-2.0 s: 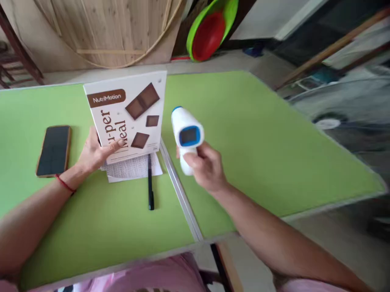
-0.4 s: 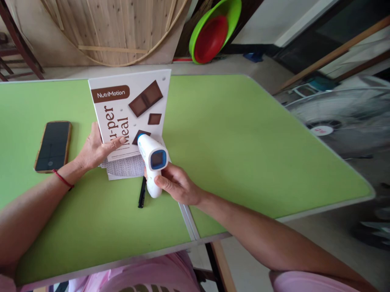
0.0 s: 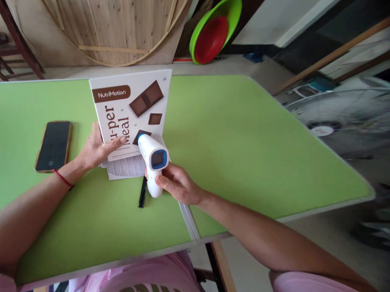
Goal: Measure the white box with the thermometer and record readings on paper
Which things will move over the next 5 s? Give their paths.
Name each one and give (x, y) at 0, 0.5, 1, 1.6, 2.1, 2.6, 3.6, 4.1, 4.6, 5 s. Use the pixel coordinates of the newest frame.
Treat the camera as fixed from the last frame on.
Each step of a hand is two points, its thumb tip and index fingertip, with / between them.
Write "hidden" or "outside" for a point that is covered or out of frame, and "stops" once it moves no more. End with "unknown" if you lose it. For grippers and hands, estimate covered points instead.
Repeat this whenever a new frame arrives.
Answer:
white NutriMotion box: (132, 114) (132, 114) (132, 113) (132, 114) (130, 114) (119, 96) (124, 100) stops
white and blue infrared thermometer: (154, 161) (154, 161) (154, 160) (187, 148) (196, 136) (189, 135) (193, 141) stops
black pen: (143, 191) (143, 191) (143, 191) (143, 191) (143, 191) (143, 191) (143, 191) (148, 182) (209, 155) (199, 162)
left hand: (127, 140)/(118, 127) (129, 138)/(119, 130) (126, 139)/(117, 126) (126, 141)/(114, 125) (125, 141)/(116, 124) (115, 131)/(97, 110) (109, 131)/(81, 92) (141, 176)/(149, 172) (139, 178)/(144, 171) (139, 181)/(146, 168)
right hand: (154, 179)/(145, 174) (154, 180)/(145, 172) (153, 179)/(146, 172) (177, 162)/(172, 156) (181, 143)/(184, 145) (177, 145)/(181, 135) (166, 155)/(157, 149) (159, 171)/(155, 173) (170, 160)/(173, 159) (161, 163)/(164, 166)

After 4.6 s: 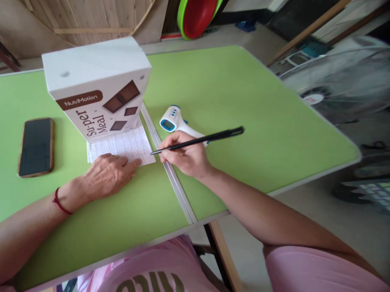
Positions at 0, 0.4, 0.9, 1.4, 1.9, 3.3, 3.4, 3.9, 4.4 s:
black pen: (198, 140) (189, 150) (185, 153) (185, 153) (185, 152) (189, 150) stops
right hand: (161, 149)/(164, 148) (153, 154)/(156, 156) (150, 156)/(154, 159) (150, 156)/(156, 160) (151, 155)/(156, 160) (155, 153)/(159, 157) stops

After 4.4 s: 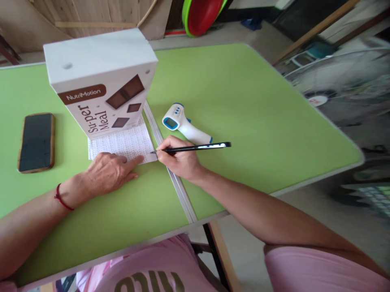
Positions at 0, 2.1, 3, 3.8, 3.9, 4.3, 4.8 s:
white NutriMotion box: (102, 81) (106, 86) (120, 95) (129, 102) (131, 105) (126, 106) (127, 111)
white and blue infrared thermometer: (185, 126) (185, 126) (177, 120) (149, 159) (152, 158) (150, 161) (154, 153)
black pen: (191, 148) (136, 151) (121, 164) stops
left hand: (134, 174)/(138, 158) (109, 129)/(87, 111) (115, 126)/(104, 117) (118, 139)/(104, 123) (120, 142)/(106, 123) (115, 141)/(106, 119) (115, 149)/(106, 123)
right hand: (155, 152)/(160, 156) (149, 154)/(148, 153) (166, 134)/(174, 122) (135, 177)/(143, 171) (136, 180)/(144, 171) (137, 182)/(143, 181) (142, 181)/(139, 177)

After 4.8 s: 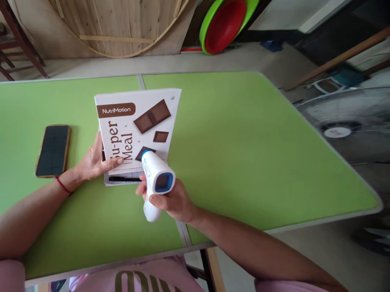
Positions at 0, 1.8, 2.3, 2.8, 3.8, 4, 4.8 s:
white NutriMotion box: (137, 130) hidden (106, 115) (103, 113) stops
white and blue infrared thermometer: (157, 181) (179, 156) (182, 157) stops
black pen: (127, 178) (127, 178) (143, 172) (192, 177) (190, 181) stops
right hand: (144, 200)/(142, 194) (174, 165)/(181, 158) (158, 176)/(158, 179) (160, 172)/(165, 172) (158, 174)/(163, 179) (157, 174)/(163, 180) (160, 173)/(165, 179)

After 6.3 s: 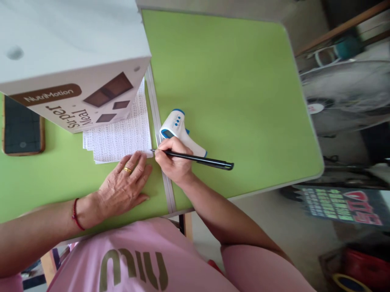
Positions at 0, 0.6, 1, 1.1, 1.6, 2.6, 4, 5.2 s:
black pen: (193, 158) (192, 158) (189, 158) (188, 158) (189, 157) (216, 248) (170, 291) outside
stack of printed paper sheets: (120, 135) (120, 135) (120, 135) (120, 135) (120, 135) (120, 135) (115, 143) (110, 192)
left hand: (146, 196)/(149, 165) (146, 195)/(149, 165) (146, 195)/(150, 165) (146, 195)/(150, 165) (146, 195)/(150, 166) (143, 185)/(145, 160) (85, 160)/(94, 155) unknown
right hand: (156, 149)/(160, 155) (155, 150)/(160, 156) (153, 150)/(158, 154) (153, 149)/(157, 155) (153, 150)/(158, 155) (150, 141)/(156, 145) (127, 152)/(131, 135) (146, 144)/(132, 141)

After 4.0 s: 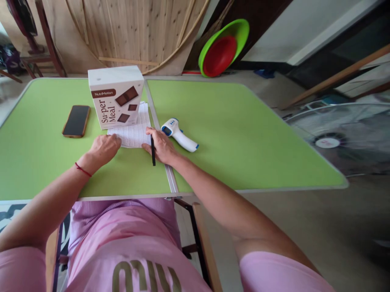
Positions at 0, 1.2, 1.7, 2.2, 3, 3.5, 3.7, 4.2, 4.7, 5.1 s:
white NutriMotion box: (116, 97) hidden (106, 127) (118, 153) (122, 155) (120, 156) (119, 156) (96, 147) (56, 134) (53, 141)
white and blue infrared thermometer: (179, 135) (179, 135) (172, 129) (151, 228) (132, 212) (131, 212) (131, 212) (160, 202) (188, 149) (197, 157)
black pen: (152, 149) (155, 165) (152, 176) stops
stack of printed paper sheets: (131, 132) (125, 150) stops
right hand: (139, 145)/(142, 136) (154, 142)/(143, 139) (167, 139)/(174, 137) (142, 242)/(144, 227) (119, 221)/(126, 221) (118, 221)/(126, 219) (118, 221)/(125, 218) (144, 216)/(147, 212) (178, 156)/(189, 150) (154, 152)/(155, 143)

